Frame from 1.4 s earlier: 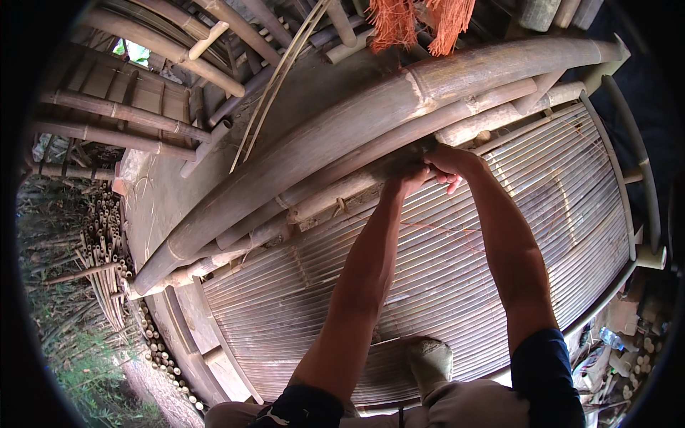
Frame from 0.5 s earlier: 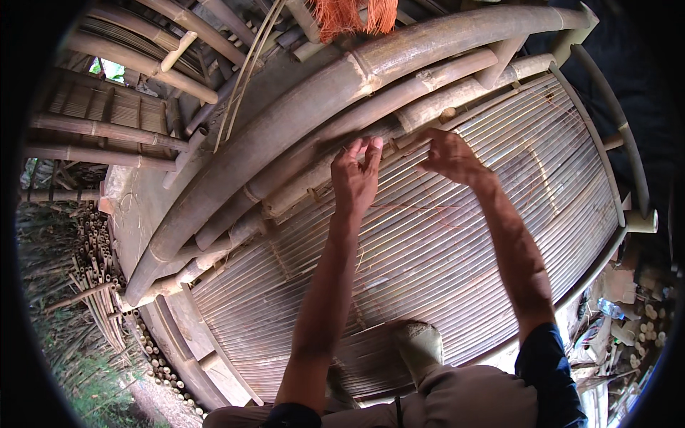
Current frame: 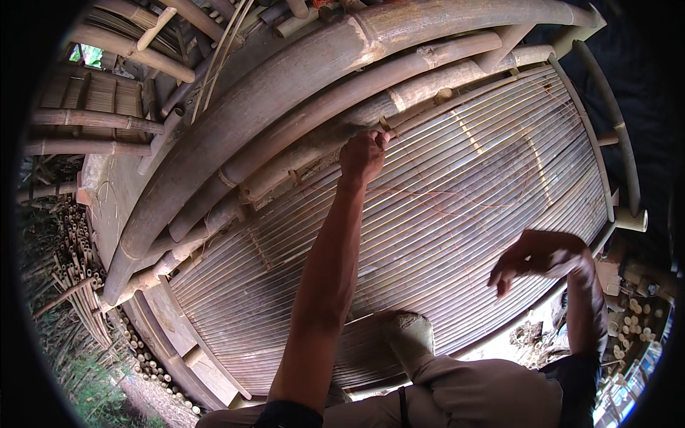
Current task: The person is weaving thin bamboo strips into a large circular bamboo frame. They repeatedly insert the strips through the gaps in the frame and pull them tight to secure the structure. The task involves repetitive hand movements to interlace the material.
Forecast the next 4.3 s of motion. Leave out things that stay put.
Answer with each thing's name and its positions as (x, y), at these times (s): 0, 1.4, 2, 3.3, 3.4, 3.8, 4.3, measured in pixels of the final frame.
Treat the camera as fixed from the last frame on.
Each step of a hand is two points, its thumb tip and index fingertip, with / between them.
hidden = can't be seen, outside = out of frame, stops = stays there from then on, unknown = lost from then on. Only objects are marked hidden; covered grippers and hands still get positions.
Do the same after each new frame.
thin orange twine strand: hidden (559, 98) (559, 98) (532, 87) (534, 93) (565, 93) (612, 86)
left hand: (386, 132)/(380, 142) (399, 233)/(381, 202) (403, 243)/(370, 225) (506, 93)/(490, 76) (505, 87)/(493, 75) (499, 86)/(493, 88) (498, 82)/(494, 87)
right hand: (515, 261)/(503, 275) (577, 220)/(589, 216) (574, 225)/(587, 224) (525, 90)/(526, 83) (522, 95)/(523, 89) (526, 79)/(525, 68) (624, 73)/(622, 70)

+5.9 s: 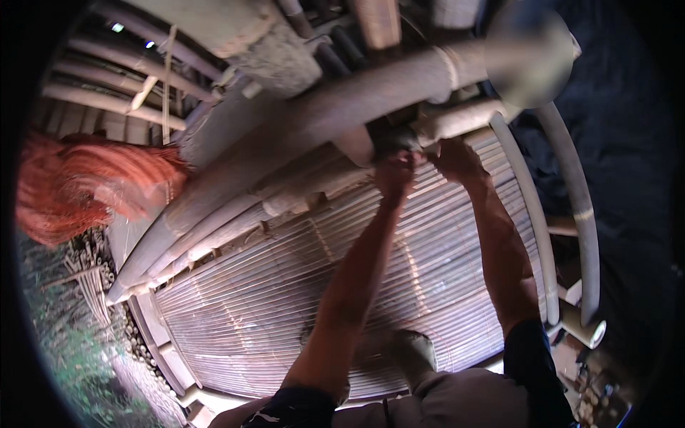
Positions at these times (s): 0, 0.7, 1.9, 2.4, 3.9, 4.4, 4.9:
long thin bamboo strip: hidden hidden hidden (134, 111) (55, 168) (170, 406) (263, 258)
thin orange twine strand: (426, 156) (463, 166) hidden hidden hidden hidden hidden
left hand: (415, 153)/(411, 156) (404, 154)/(403, 153) (427, 225)/(414, 193) (261, 281)/(262, 275) (141, 238)/(148, 238) (180, 344)/(180, 332) (171, 318)/(180, 303)
right hand: (433, 155)/(441, 150) (519, 291)/(528, 297) (579, 254)/(583, 247) (544, 241)/(548, 217) (59, 164)/(62, 140) (179, 410)/(171, 399) (380, 266)/(392, 262)

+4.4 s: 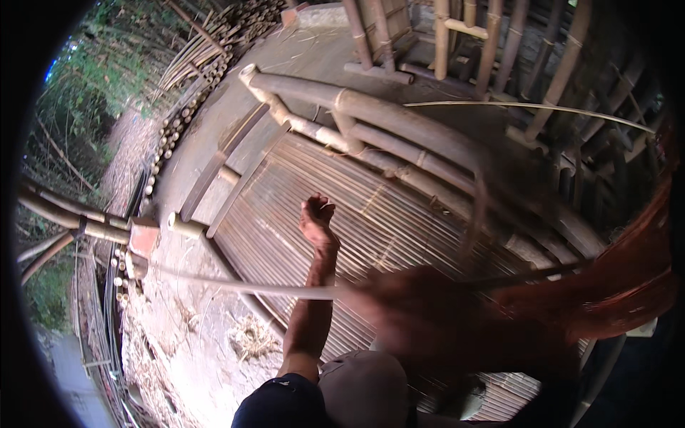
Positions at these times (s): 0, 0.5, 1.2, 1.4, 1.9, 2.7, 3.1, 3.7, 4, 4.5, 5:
long thin bamboo strip: (359, 291) (468, 253) (450, 263) (445, 256) (459, 233) (473, 230) (477, 227) (471, 219) (487, 237) (493, 244) (532, 265)
left hand: (308, 200)/(323, 193) (354, 181)/(363, 182) (376, 188)/(379, 189) (369, 181)/(372, 181) (364, 174)/(353, 172) (415, 202)/(405, 177) (420, 197)/(408, 175) (394, 192)/(396, 171) (395, 191)/(392, 170) (448, 234)/(452, 210) (464, 239)/(478, 216)
right hand: (367, 309)/(374, 286) (550, 345)/(552, 348) (536, 355)/(538, 359) (538, 344)/(539, 348) (547, 316)/(548, 318) (547, 283)/(549, 276) (550, 284)/(557, 271) (548, 289)/(554, 276) (546, 301)/(559, 289) (544, 299)/(556, 290) (572, 327)/(587, 317)

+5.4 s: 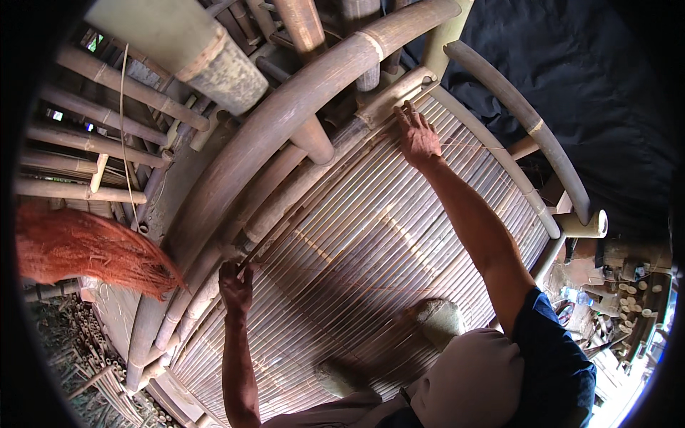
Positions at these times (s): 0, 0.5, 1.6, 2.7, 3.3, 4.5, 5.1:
long thin bamboo strip: (298, 210) (292, 202) (295, 202) (327, 185) (299, 208) (303, 201) (299, 209)
thin orange twine strand: (460, 146) (460, 146) (460, 146) (438, 156) (433, 110) (370, 142) (374, 129)
left hand: (251, 267)/(242, 261) (226, 283)/(205, 281) (230, 281)/(213, 285) (363, 156)/(354, 147) (366, 147)/(353, 144) (385, 144)/(377, 138) (367, 135)/(357, 145)
right hand: (406, 133)/(398, 106) (399, 144)/(388, 115) (398, 142)/(391, 114) (401, 160)/(399, 145) (505, 82)/(496, 75) (353, 133)/(374, 146) (384, 109)/(387, 111)

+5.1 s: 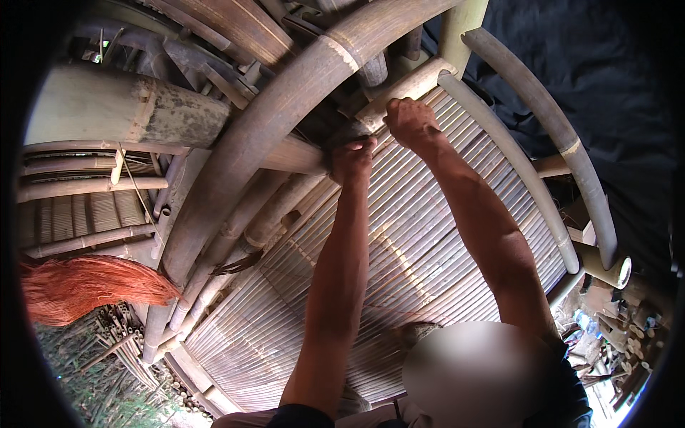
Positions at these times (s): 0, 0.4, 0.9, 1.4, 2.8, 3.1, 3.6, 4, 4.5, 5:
thin orange twine strand: (383, 131) (371, 131) (367, 135) (362, 134) (521, 128) (425, 133) (382, 139) (385, 132) (379, 137) (406, 127)
left hand: (375, 137)/(366, 145) (347, 138)/(355, 141) (346, 137)/(355, 141) (370, 141)/(363, 137) (383, 164)/(367, 144) (379, 166)/(365, 148) (379, 166)/(365, 149) (378, 165)/(363, 147) (375, 154)/(366, 136) (378, 151)/(368, 129)
right hand: (393, 110)/(397, 111) (376, 120)/(390, 113) (376, 126)/(381, 124) (364, 136)/(360, 133) (610, 110)/(601, 89) (436, 135)/(434, 124) (386, 138)/(385, 132) (394, 127)/(393, 116) (384, 128)/(390, 119) (428, 112)/(434, 100)

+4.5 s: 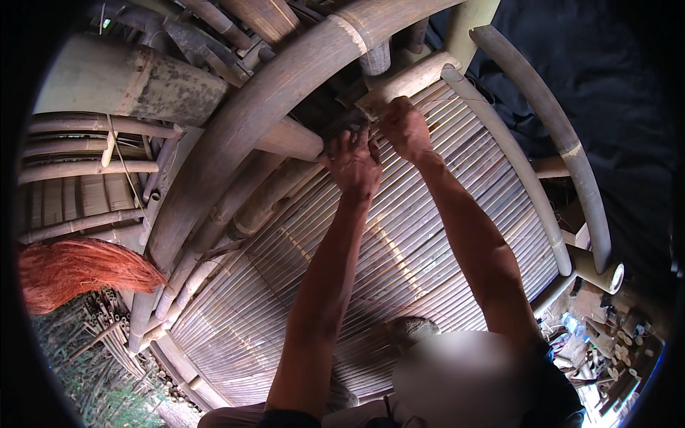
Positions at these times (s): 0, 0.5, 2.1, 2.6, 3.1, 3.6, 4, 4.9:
thin orange twine strand: (377, 126) (404, 118) (512, 146) (467, 144) (468, 129) (490, 144) (495, 144) (504, 124)
left hand: (371, 143)/(363, 125) (375, 141)/(366, 118) (369, 143)/(366, 126) (366, 145)/(371, 127) (381, 147)/(363, 130) (388, 153)/(370, 134) (391, 147)/(379, 133) (319, 155)/(329, 151)
right hand: (382, 118)/(389, 109) (430, 103)/(437, 91) (597, 132)/(588, 115) (504, 134)/(526, 111) (405, 106)/(407, 109) (357, 135)/(362, 133) (354, 127)/(367, 133) (430, 83)/(439, 70)

